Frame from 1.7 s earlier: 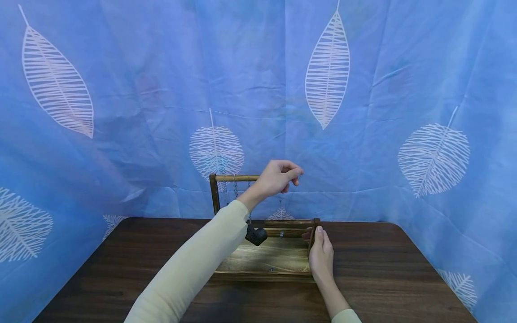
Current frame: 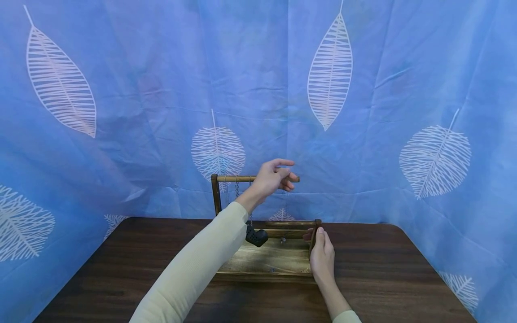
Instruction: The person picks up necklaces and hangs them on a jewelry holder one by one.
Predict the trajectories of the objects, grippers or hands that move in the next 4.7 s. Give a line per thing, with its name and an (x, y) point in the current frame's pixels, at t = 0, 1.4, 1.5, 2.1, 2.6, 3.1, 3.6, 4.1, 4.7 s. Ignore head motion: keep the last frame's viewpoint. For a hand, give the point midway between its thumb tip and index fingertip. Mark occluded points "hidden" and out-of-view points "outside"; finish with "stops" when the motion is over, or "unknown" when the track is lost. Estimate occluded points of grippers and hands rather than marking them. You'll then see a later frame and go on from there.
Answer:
thin silver necklace with small sparkly pendant: (284, 217) (268, 213) (269, 214) (261, 217) (263, 222) (267, 229) (270, 237) (270, 238) (268, 224)
left hand: (298, 166) (282, 171) (281, 172) (277, 179) (275, 190) (279, 201) (282, 212) (281, 212) (284, 187)

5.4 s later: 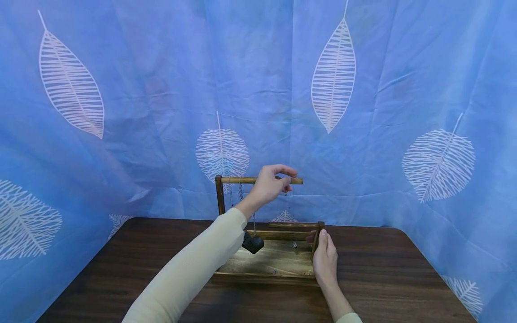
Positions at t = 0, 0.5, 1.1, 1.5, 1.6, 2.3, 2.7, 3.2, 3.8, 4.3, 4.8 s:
thin silver necklace with small sparkly pendant: (289, 218) (289, 214) (290, 214) (297, 217) (300, 216) (282, 214) (274, 215) (265, 210) stops
left hand: (300, 177) (310, 176) (308, 177) (313, 177) (313, 177) (299, 179) (285, 178) (279, 187) (278, 203) (271, 213) (262, 238)

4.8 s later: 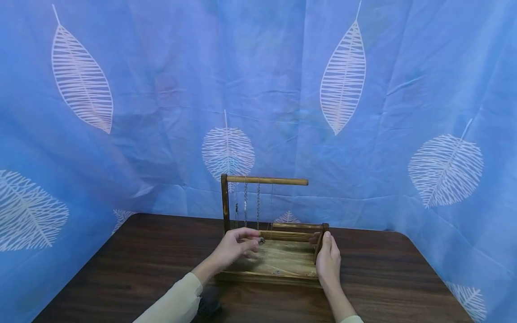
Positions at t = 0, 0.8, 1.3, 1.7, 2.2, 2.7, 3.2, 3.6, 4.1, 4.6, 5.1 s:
thin silver necklace with curved pendant: (277, 271) (277, 271) (277, 271) (277, 271) (277, 271) (277, 271) (274, 270) (273, 270) (259, 255) (253, 235) (255, 222)
left hand: (266, 238) (277, 268) (275, 273) (272, 273) (274, 272) (273, 273) (272, 271) (272, 267) (267, 243) (264, 217) (267, 193)

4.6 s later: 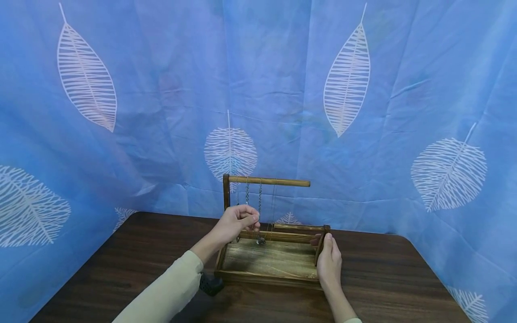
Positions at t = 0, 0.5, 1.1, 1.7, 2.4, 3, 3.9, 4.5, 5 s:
thin silver necklace with curved pendant: (254, 236) (257, 222) (263, 215) (273, 218) (290, 218) (297, 216) (286, 213) (282, 214) (287, 212)
left hand: (265, 218) (269, 194) (282, 174) (297, 176) (314, 178) (319, 176) (305, 173) (298, 185) (297, 194)

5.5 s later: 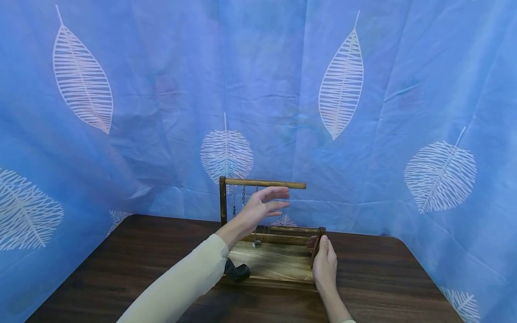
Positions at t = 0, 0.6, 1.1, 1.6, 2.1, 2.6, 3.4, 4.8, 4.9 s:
thin gold necklace with white pendant: (306, 278) (306, 278) hidden hidden hidden hidden (306, 276) (294, 245) (292, 241)
left hand: (293, 196) (313, 257) (318, 273) (317, 279) (312, 279) (310, 279) (316, 272) (306, 223) (303, 220)

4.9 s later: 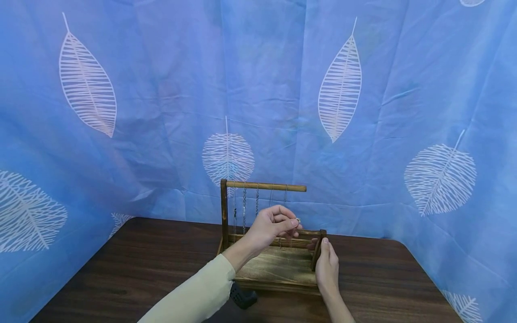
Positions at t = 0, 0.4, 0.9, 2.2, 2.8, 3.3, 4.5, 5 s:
thin gold necklace with white pendant: (292, 242) (280, 229) (260, 225) (257, 212) (269, 209) (280, 208) (303, 201) (304, 203)
left hand: (303, 222) (290, 210) (270, 203) (268, 188) (282, 182) (296, 182) (320, 171) (323, 180)

